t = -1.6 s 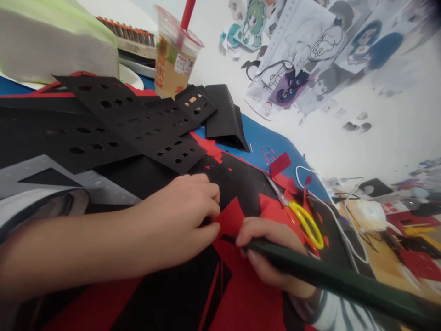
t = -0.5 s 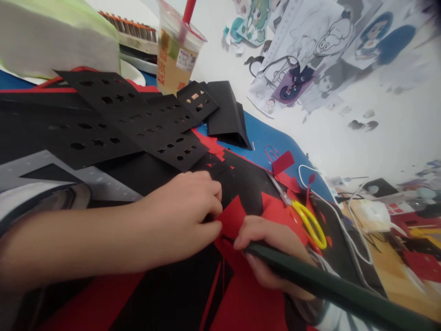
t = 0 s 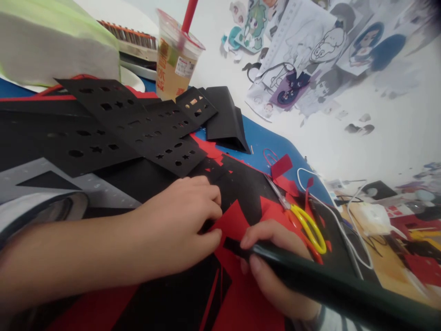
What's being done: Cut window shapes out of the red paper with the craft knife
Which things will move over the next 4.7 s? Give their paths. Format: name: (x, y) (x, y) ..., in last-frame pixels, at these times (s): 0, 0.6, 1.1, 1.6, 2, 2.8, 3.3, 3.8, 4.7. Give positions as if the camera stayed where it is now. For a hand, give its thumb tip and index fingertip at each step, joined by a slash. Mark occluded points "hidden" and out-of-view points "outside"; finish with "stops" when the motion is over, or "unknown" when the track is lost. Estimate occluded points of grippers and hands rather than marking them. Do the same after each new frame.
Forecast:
dark green craft knife: (327, 283) (324, 281) (329, 281) (331, 280) (330, 282) (330, 282) (328, 295) (298, 301) (300, 295)
red paper sheet: (247, 296) (248, 297) (248, 299) (247, 299) (248, 300) (247, 303) (246, 305) (237, 304) (238, 302)
right hand: (252, 253)/(243, 249) (252, 256)/(242, 253) (251, 255)/(239, 253) (249, 255)/(241, 247) (250, 256)/(244, 248) (249, 255)/(242, 249) (249, 256)/(239, 251) (246, 267)/(240, 256) (249, 264)/(242, 254)

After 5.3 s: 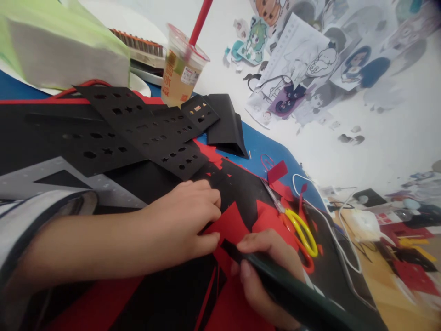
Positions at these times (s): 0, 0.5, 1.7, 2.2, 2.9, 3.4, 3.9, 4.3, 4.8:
dark green craft knife: (296, 295) (288, 294) (290, 295) (285, 296) (283, 298) (282, 300) (277, 300) (299, 265) (311, 268)
red paper sheet: (234, 302) (231, 304) (233, 303) (233, 303) (230, 306) (231, 309) (227, 309) (247, 274) (265, 275)
left hand: (216, 230)/(204, 237) (214, 231)/(203, 237) (212, 238)/(205, 239) (213, 238)/(204, 240) (214, 236)/(206, 241) (213, 235)/(202, 244) (212, 235)/(201, 243) (217, 246)/(218, 249) (237, 237)/(232, 242)
right hand: (245, 263)/(241, 252) (245, 261)/(236, 252) (243, 266)/(238, 257) (243, 267)/(237, 258) (245, 269)/(238, 261) (243, 272)/(236, 262) (240, 271)/(233, 260) (266, 219)/(268, 204) (264, 209)/(268, 196)

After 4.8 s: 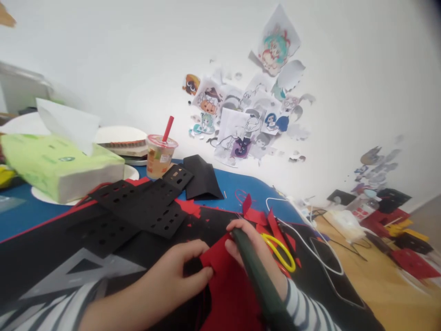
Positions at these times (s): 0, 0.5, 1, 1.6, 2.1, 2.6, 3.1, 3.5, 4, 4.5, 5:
dark green craft knife: (258, 278) (286, 253) (270, 271) (268, 259) (265, 291) (259, 297) (254, 300) (257, 298) (252, 301) stops
red paper sheet: (231, 294) (232, 289) (219, 311) (219, 314) outside outside outside stops
left hand: (210, 272)/(208, 278) (198, 273)/(197, 279) (199, 270)/(197, 276) (197, 276)/(187, 288) (197, 283)/(187, 292) stops
right hand: (226, 245)/(227, 234) (249, 223)/(240, 218) (216, 276)/(210, 274) (228, 268)/(227, 263) (218, 288)/(210, 286) (216, 289)/(209, 287) (214, 292)/(207, 289) stops

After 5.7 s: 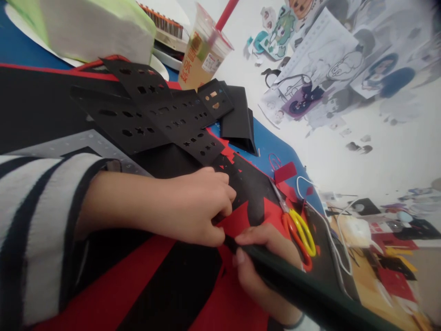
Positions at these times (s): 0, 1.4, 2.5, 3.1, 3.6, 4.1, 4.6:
dark green craft knife: (307, 292) (312, 294) (309, 293) (311, 293) (316, 292) (320, 294) (322, 295)
right hand: (245, 250)/(238, 246) (246, 254)/(240, 252) (249, 256)/(241, 258) (250, 257)/(242, 261) stops

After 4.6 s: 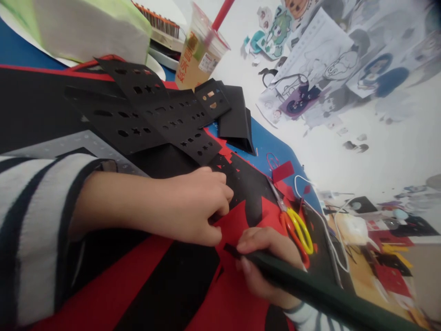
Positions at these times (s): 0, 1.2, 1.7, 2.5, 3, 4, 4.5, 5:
dark green craft knife: (317, 291) (319, 290) (265, 247) (280, 259) (316, 265) (237, 229) (237, 225) hidden
red paper sheet: (236, 297) (239, 294) (281, 260) (293, 279) (302, 279) (286, 232) stops
black cross-shaped paper with cutouts: (162, 113) (162, 113) (162, 113) (162, 113) (162, 113) (162, 113) (224, 127) (237, 228)
left hand: (215, 228)/(203, 232) (217, 228)/(206, 233) (231, 224)/(221, 225) (220, 227)/(220, 236) (221, 227)/(229, 234) (219, 190)/(230, 178) (198, 149)/(221, 140) (215, 208)/(257, 206)
right hand: (246, 256)/(238, 260) (243, 250)/(243, 252) (251, 216)/(266, 202) (252, 217)/(261, 205) (287, 201)/(278, 192) (243, 203)/(238, 199) (241, 202)/(237, 199) (233, 200)/(236, 200)

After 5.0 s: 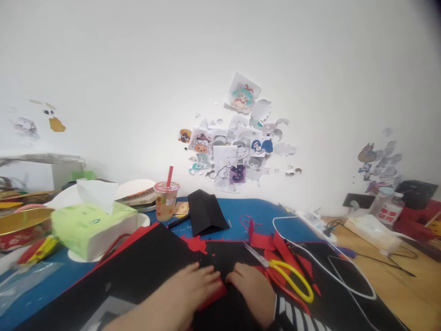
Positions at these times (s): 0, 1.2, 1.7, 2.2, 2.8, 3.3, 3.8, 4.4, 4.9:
dark green craft knife: hidden hidden hidden hidden (261, 266) (335, 263) (331, 236) (309, 280) (263, 279)
red paper sheet: (214, 295) (214, 295) (214, 295) (214, 295) (214, 295) (214, 295) (214, 295) outside outside
black cross-shaped paper with cutouts: (220, 317) (226, 330) (226, 330) (226, 330) (222, 311) (221, 312) (207, 274) (193, 240) (193, 240)
black pen: (178, 222) (187, 224) (186, 228) (186, 228) (186, 228) (186, 228) hidden hidden hidden
left hand: (196, 308)/(225, 286) (192, 218)/(191, 210) unknown
right hand: (225, 287)/(227, 286) (227, 289)/(225, 287) (229, 288)/(225, 287) (234, 287)/(227, 284) (255, 253)/(251, 247) (267, 240)/(270, 251) (278, 229)/(275, 237) (246, 292)/(240, 288) (227, 312)/(223, 309)

